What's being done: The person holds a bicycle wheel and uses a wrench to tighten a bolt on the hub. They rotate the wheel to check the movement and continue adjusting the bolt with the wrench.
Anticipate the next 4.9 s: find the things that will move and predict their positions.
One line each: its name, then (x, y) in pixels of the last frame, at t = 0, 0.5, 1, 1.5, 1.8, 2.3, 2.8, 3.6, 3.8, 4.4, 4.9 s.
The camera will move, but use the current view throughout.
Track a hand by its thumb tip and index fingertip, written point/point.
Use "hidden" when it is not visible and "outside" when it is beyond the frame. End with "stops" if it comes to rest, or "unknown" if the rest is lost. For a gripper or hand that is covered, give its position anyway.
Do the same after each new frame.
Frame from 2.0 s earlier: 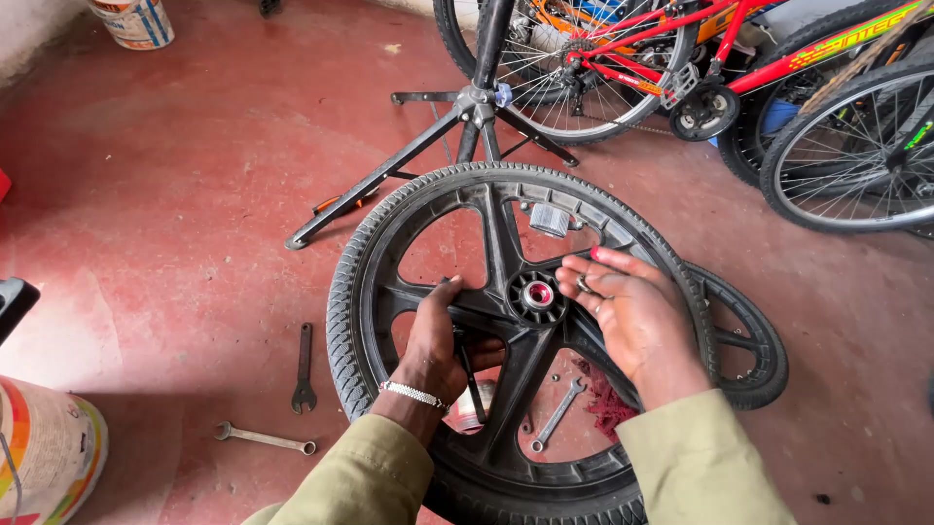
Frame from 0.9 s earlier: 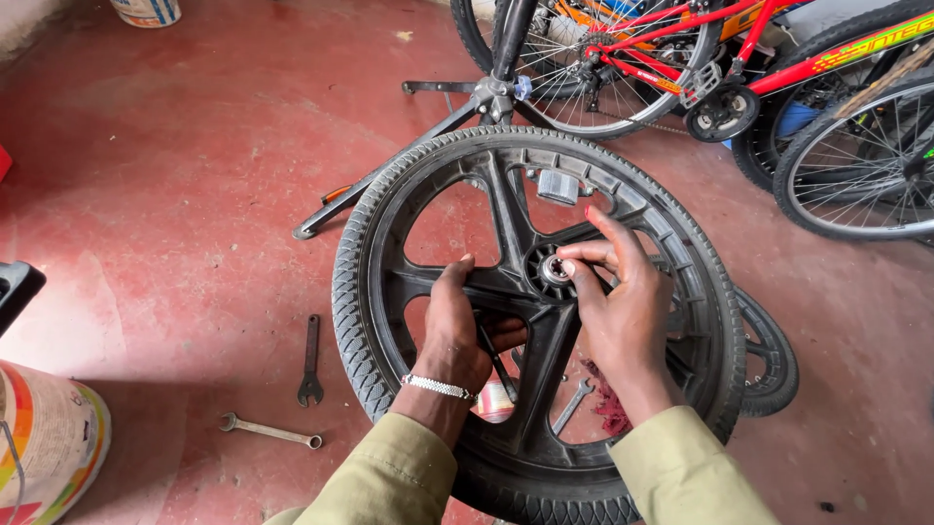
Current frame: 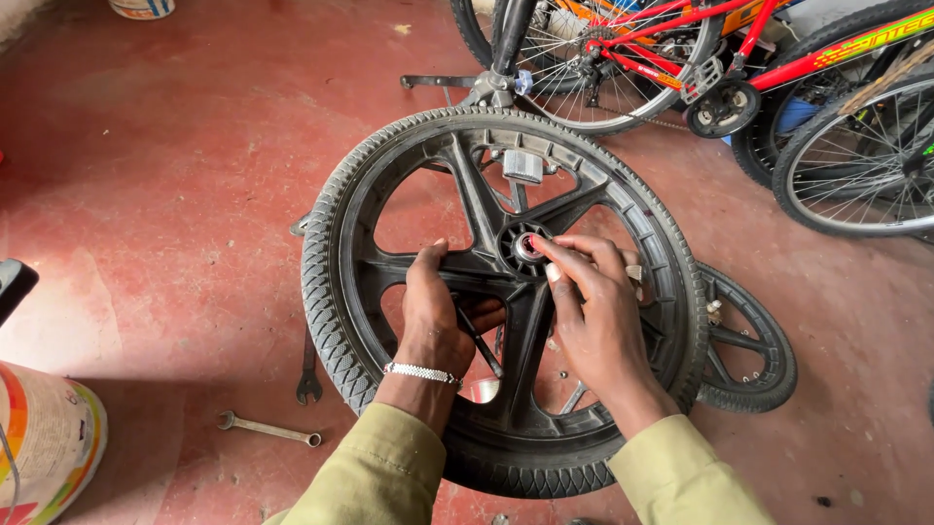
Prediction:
black five-spoke bicycle wheel: (515, 273) (513, 272) (514, 278) (509, 275) (510, 274) (503, 273) (502, 276) (498, 270) stops
right hand: (550, 272)/(530, 241) (567, 272)/(530, 247) (578, 272)/(544, 273) (566, 279)/(530, 259) (579, 271)/(609, 199) (564, 303)/(540, 213) (570, 288)/(579, 190) (540, 265)/(542, 212) (511, 296)/(514, 238) (521, 292)/(522, 279) (508, 280)/(520, 228)

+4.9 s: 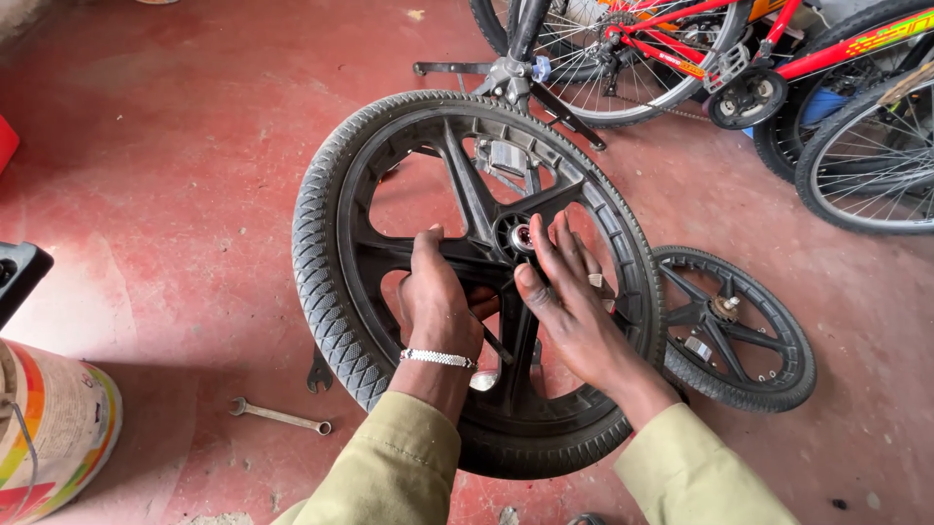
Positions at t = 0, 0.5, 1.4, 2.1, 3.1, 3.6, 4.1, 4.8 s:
black five-spoke bicycle wheel: (501, 262) (511, 268) (518, 268) (526, 281) (526, 279) (519, 273) (515, 272) (525, 268)
black threaded axle rod: (493, 341) (503, 354) (491, 351) (502, 368) (504, 362) (498, 353) (495, 350) (481, 329)
small ball bearing ring: (524, 236) (538, 247) (541, 243) (557, 260) (556, 259) (541, 247) stops
left hand: (440, 221)/(447, 265) (459, 229)/(459, 267) (451, 227)/(461, 262) (473, 235)/(452, 277) (476, 233)/(466, 273) (461, 228)/(463, 265) (457, 226)/(459, 264) (443, 223)/(463, 255)
right hand: (515, 271)/(529, 217) (516, 247)/(549, 199) (640, 262)/(693, 217) (644, 257)/(688, 218) (614, 252)/(640, 197) (586, 284)/(584, 210) (595, 294)/(580, 223) (574, 315)/(590, 258)

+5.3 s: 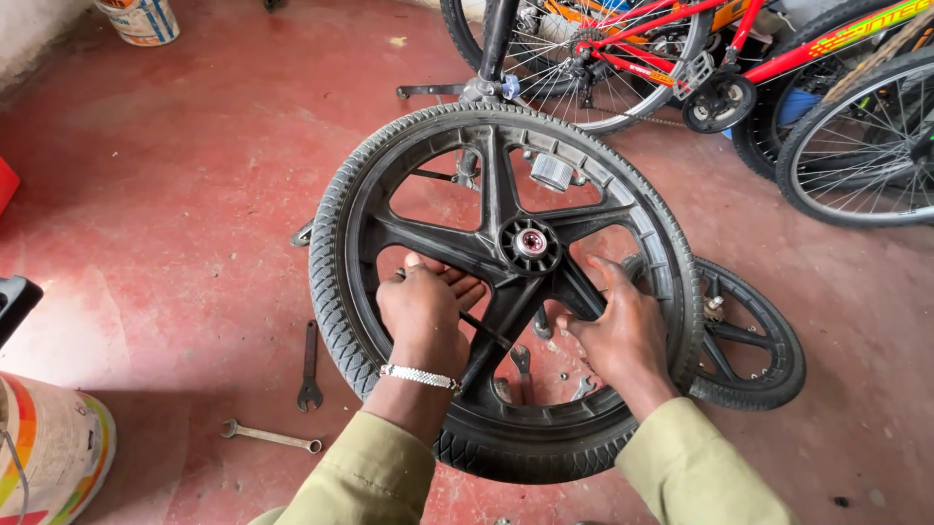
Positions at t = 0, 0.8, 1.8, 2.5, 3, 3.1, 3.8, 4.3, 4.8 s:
black five-spoke bicycle wheel: (520, 265) (521, 277) (560, 242) (611, 217) (601, 227) (600, 231) (600, 234) (592, 227) (590, 225)
black threaded axle rod: (474, 322) (444, 301) hidden (487, 212) (472, 209) (475, 210) (495, 220) stops
small ball bearing ring: (531, 242) (524, 255) (597, 215) hidden hidden hidden hidden hidden hidden
left hand: (406, 255)/(431, 266) (386, 223)/(429, 222) (383, 276)/(395, 269) (422, 203)/(438, 202) (406, 190)/(421, 197) (411, 188)/(425, 195) (442, 191)/(450, 206) (457, 200)/(453, 218) (469, 203)/(453, 225)
right hand: (557, 325)/(586, 263) (564, 334)/(587, 267) (570, 302)/(627, 243) (541, 283)/(538, 290) (545, 290)/(517, 286) (545, 290)/(516, 285) (542, 292)/(528, 305) (514, 286)/(522, 310) (513, 290)/(527, 318)

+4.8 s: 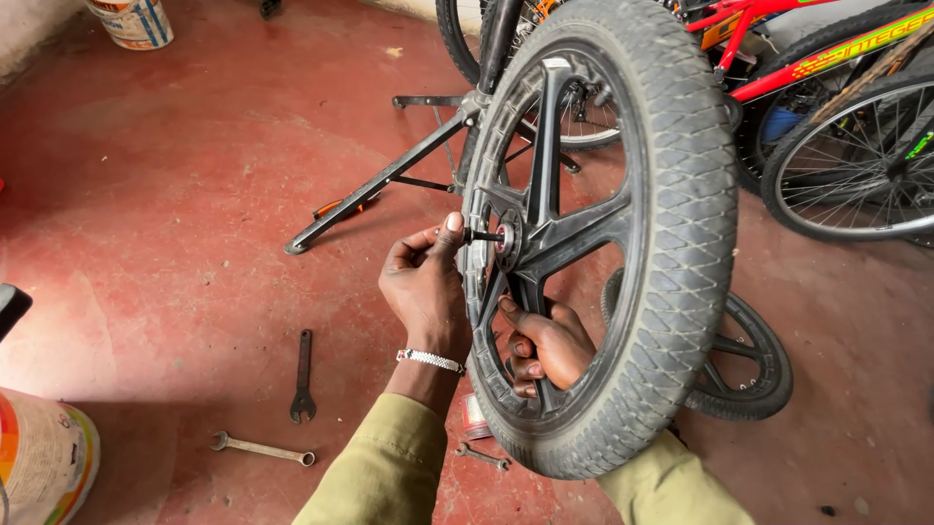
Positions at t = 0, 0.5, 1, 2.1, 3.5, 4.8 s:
black five-spoke bicycle wheel: (576, 238) (559, 240) (540, 242) (563, 242) (509, 244) (464, 259)
black threaded axle rod: (483, 236) (480, 243) hidden (487, 242) (454, 250) (499, 221)
left hand: (457, 213)/(442, 234) (474, 229)/(461, 243) (481, 227)/(475, 248) (469, 269)/(494, 278) (474, 249)/(450, 244) (468, 239)/(474, 230)
right hand: (499, 300)/(513, 328) (482, 306)/(511, 334) (493, 313)/(506, 331) (508, 295)/(517, 324) (482, 310)/(490, 314) (509, 331)/(509, 325)

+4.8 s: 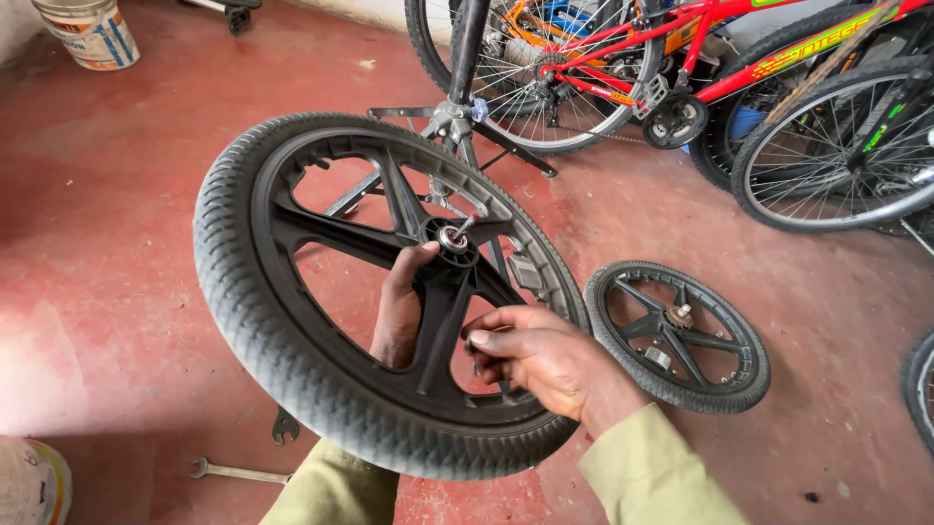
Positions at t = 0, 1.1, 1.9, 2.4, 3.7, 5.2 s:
left hand: (432, 250)/(439, 241) (461, 289)/(474, 280) (467, 279)/(469, 277) (467, 288)/(451, 282) (466, 285)/(453, 276) (466, 288)/(450, 274)
right hand: (473, 339)/(475, 333) (491, 252)/(476, 239) (500, 255)/(448, 248) (510, 256)/(489, 241) (502, 272)/(466, 252) (494, 277)/(466, 257)

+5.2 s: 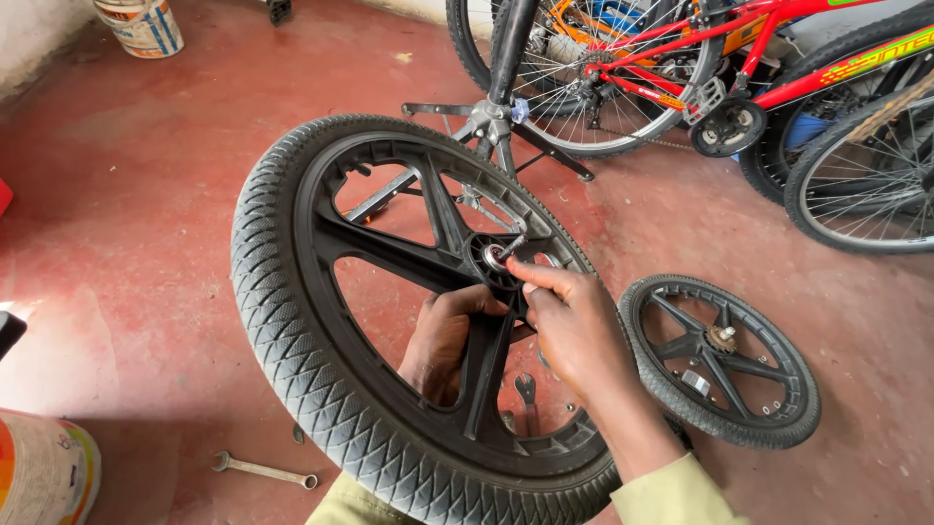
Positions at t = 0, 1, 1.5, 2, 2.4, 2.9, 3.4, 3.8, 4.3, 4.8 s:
black five-spoke bicycle wheel: (460, 287) (449, 294) (448, 288) (464, 294) (481, 301) stops
black threaded axle rod: (511, 248) (511, 255) (495, 240) (503, 252) (525, 266) (530, 271) (530, 270) (527, 272) (521, 276) (525, 263)
small ball bearing ring: (496, 257) (488, 253) (483, 251) (493, 262) (512, 275) (515, 278) (515, 278) (511, 280) (513, 281) (512, 273)
left hand: (503, 304)/(484, 286) (493, 310)/(462, 295) (497, 299)/(470, 290) (497, 295)/(510, 291) (514, 305)/(534, 307) (519, 309)/(524, 311) (520, 311)/(526, 313) (516, 316)/(523, 315) (511, 318)/(523, 312) (513, 316)/(524, 305)
right hand: (535, 296)/(505, 272) (517, 294)/(491, 260) (546, 260)/(533, 217) (567, 260)/(560, 247) (564, 240)/(546, 235) (559, 241)/(540, 236) (562, 247)/(545, 242) (551, 251)/(542, 239) (536, 267)/(537, 248) (547, 230)/(550, 223)

